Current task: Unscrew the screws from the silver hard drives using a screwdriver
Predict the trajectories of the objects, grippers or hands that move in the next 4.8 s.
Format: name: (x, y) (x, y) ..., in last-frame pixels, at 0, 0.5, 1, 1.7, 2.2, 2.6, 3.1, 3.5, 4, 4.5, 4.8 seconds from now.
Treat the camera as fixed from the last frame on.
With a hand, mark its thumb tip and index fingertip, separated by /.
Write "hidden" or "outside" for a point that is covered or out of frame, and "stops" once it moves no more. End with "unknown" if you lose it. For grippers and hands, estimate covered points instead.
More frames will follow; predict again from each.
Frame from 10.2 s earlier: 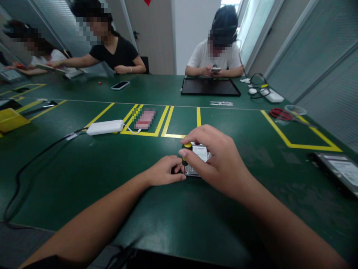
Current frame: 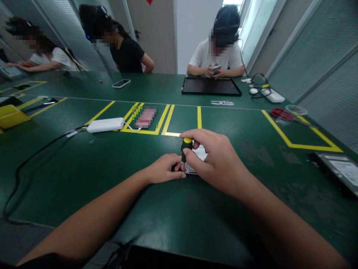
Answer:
black and yellow screwdriver: (186, 150) (186, 150) (186, 151) (186, 149) (186, 152) (188, 153) (185, 152) (187, 153) (187, 153) (187, 151) (199, 146)
right hand: (188, 150)/(181, 140) (187, 147)/(180, 138) (187, 146)/(181, 140) (184, 149)/(181, 138) (181, 158)/(184, 152) (183, 158)/(193, 159) (188, 158)/(179, 144) (184, 153)/(180, 144) (182, 154)/(184, 147) (181, 157)/(187, 153) (191, 153)/(196, 148)

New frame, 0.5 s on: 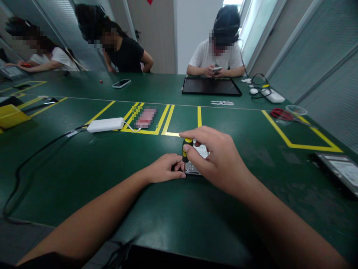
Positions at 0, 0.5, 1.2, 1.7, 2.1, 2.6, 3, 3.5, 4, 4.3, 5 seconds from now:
black and yellow screwdriver: (187, 150) (186, 151) (187, 149) (186, 152) (189, 152) (185, 152) (188, 152) (187, 152) (188, 150) (200, 146) (241, 158)
left hand: (186, 176)/(181, 172) (186, 176)/(182, 172) (186, 175)/(182, 171) (186, 175)/(183, 170) (186, 177)/(180, 172) (186, 177)/(180, 172) (186, 176)/(180, 172) (186, 176)/(179, 173) (185, 177)/(178, 172) (185, 178)/(181, 168) (186, 178)/(185, 166)
right hand: (188, 146)/(180, 138) (187, 146)/(181, 139) (185, 149)/(182, 138) (182, 158)/(184, 152) (183, 158)/(193, 159) (188, 158)/(179, 144) (185, 153)/(181, 144) (182, 154)/(184, 147) (182, 157)/(188, 152) (191, 153)/(196, 148) (245, 163)/(235, 155)

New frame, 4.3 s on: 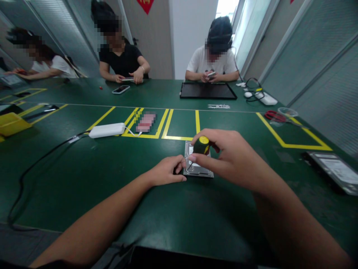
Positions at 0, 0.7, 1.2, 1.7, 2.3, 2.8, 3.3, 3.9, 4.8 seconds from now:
black and yellow screwdriver: (200, 149) (241, 157) (240, 157) (238, 157) (234, 151) (235, 147) stops
left hand: (186, 179)/(182, 170) (187, 179)/(186, 167) (200, 184)/(207, 172) (211, 193)/(208, 170) (207, 187)/(209, 170) (206, 184)/(211, 169) (206, 182)/(210, 169) stops
right hand: (192, 155)/(196, 150) (241, 163)/(232, 156) (240, 166)/(231, 160) (241, 168)/(230, 161) (245, 166)/(233, 154) unknown

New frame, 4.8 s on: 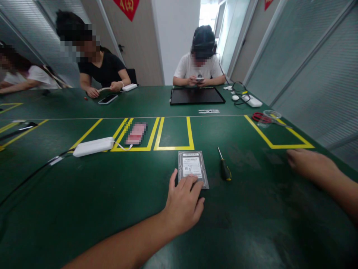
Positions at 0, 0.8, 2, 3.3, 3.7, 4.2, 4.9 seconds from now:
left hand: (203, 198)/(204, 184) (199, 195)/(202, 188) (204, 196)/(207, 198) (200, 188)/(201, 188) (207, 187)/(206, 189) (208, 188)/(206, 190) (210, 188)/(208, 190)
right hand: (288, 157)/(290, 159) (208, 177)/(208, 181) (209, 194)/(211, 202) (225, 171)/(226, 169) stops

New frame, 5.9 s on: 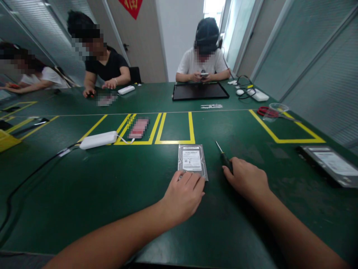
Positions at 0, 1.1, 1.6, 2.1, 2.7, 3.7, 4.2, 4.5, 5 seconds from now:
black and yellow screwdriver: (224, 159) (237, 153) (239, 153) (230, 159) (225, 162) (221, 162) (220, 165) (222, 165) (222, 167)
left hand: (203, 192)/(205, 181) (202, 196)/(206, 182) (199, 188)/(205, 182) (198, 184)/(206, 181) (198, 188)/(206, 181) (198, 189)/(207, 181) (198, 190)/(207, 182) stops
right hand: (225, 166)/(233, 169) (242, 153)/(242, 148) (243, 148)/(243, 139) (229, 151)/(229, 146) (222, 159)/(224, 152) (220, 166)/(226, 148) (222, 165)/(225, 154) (220, 166)/(223, 155) (220, 169)/(224, 157)

